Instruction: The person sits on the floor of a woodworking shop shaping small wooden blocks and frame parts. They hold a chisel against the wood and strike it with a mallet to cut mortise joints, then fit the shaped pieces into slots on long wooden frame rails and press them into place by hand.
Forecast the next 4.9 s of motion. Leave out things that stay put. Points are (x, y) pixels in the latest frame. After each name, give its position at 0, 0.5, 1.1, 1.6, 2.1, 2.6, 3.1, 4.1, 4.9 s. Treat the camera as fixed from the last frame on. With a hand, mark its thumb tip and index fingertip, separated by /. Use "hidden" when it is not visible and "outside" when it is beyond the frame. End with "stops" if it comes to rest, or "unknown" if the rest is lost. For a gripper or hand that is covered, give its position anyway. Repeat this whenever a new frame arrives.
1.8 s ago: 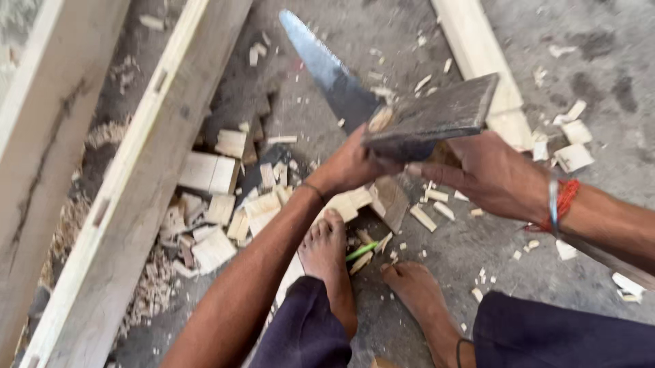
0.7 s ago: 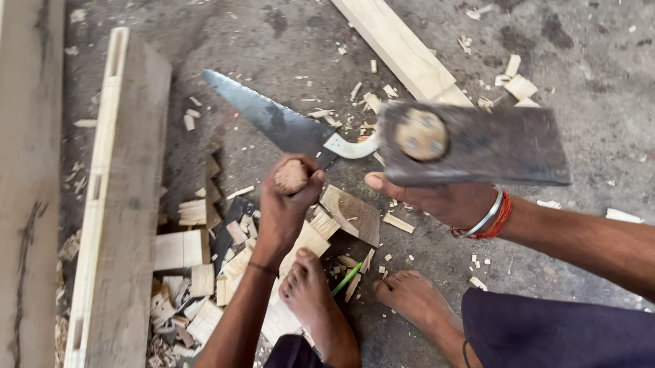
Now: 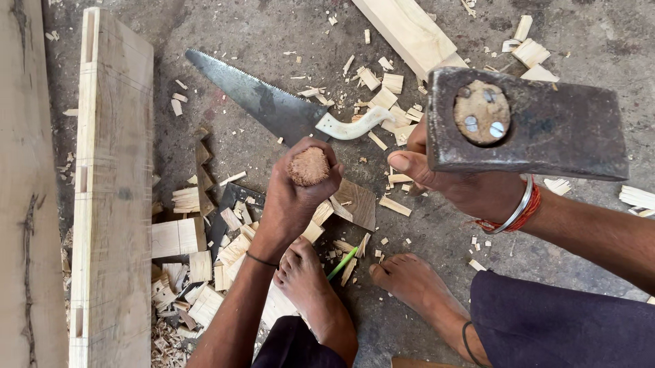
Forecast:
adze hammer with wooden handle: (512, 128) (515, 118) (509, 114) (359, 147) (351, 157) (353, 152) (420, 87) (442, 91) (371, 144)
chisel with wooden handle: (308, 169) (314, 168) (325, 167) hidden hidden hidden (321, 173) (339, 153) (277, 168)
left hand: (344, 172)/(333, 166) (347, 173)/(337, 165) (356, 176)/(343, 170) (353, 189)/(351, 168) (351, 190)/(339, 168) (353, 186)/(349, 165) (350, 185)/(339, 175) (367, 172)/(356, 161) (351, 180)/(347, 156)
right hand: (394, 162)/(418, 172) (408, 158)/(424, 160) (413, 165)/(428, 166) (372, 193)/(389, 177) (377, 193)/(373, 163) (377, 186)/(384, 173) (385, 164)/(420, 184) (413, 160)/(443, 181) (382, 189)/(401, 182)

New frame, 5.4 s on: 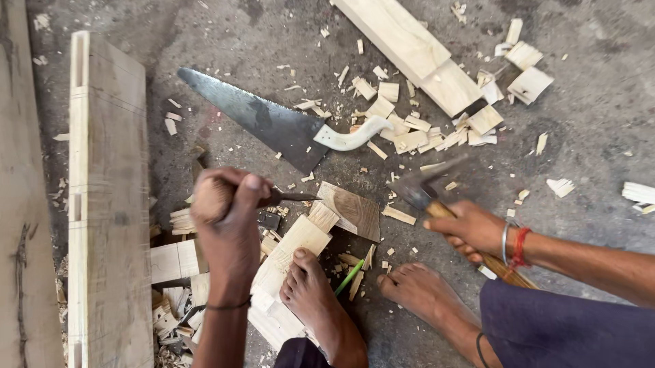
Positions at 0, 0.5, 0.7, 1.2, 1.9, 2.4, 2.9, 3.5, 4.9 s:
adze hammer with wooden handle: (440, 208) (497, 267) (497, 267) (436, 201) (435, 199) (431, 197) (432, 196) (430, 208) (442, 215)
chisel with wooden handle: (235, 197) (254, 202) (280, 191) (299, 222) (244, 241) (231, 237) (244, 233) (292, 224) (301, 179)
short pale wood piece with tenon: (290, 256) (290, 256) (290, 256) (294, 238) (261, 260) (255, 267) (262, 264) (301, 221) (313, 245)
left hand: (256, 181)/(245, 182) (282, 185)/(273, 182) (328, 185)/(316, 179) (319, 235)/(306, 205) (278, 243)/(277, 218) (257, 242)/(268, 221) (276, 242)/(276, 220) (310, 241)/(295, 212) (344, 174)/(330, 173)
right hand: (424, 226)/(445, 235) (387, 224)/(383, 201) (352, 239)/(335, 209) (409, 224)/(419, 218) (408, 223)/(419, 218) (410, 222)/(421, 218) (410, 222)/(422, 218) (354, 237)/(346, 195) (426, 222)/(443, 231)

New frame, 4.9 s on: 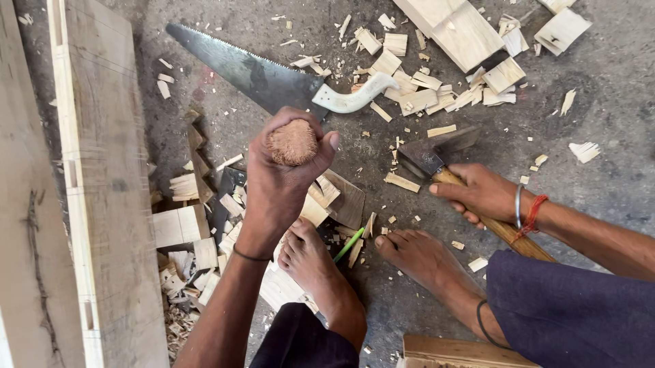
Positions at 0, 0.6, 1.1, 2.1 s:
chisel with wooden handle: (293, 144) (297, 142) (294, 136) (313, 135)
left hand: (340, 138)/(325, 137) (340, 141)/(323, 141) (338, 137)/(322, 137) (354, 140)/(338, 134)
right hand: (432, 189)/(450, 198) (432, 172)/(436, 196) (433, 166)/(437, 195) (449, 158)/(439, 188)

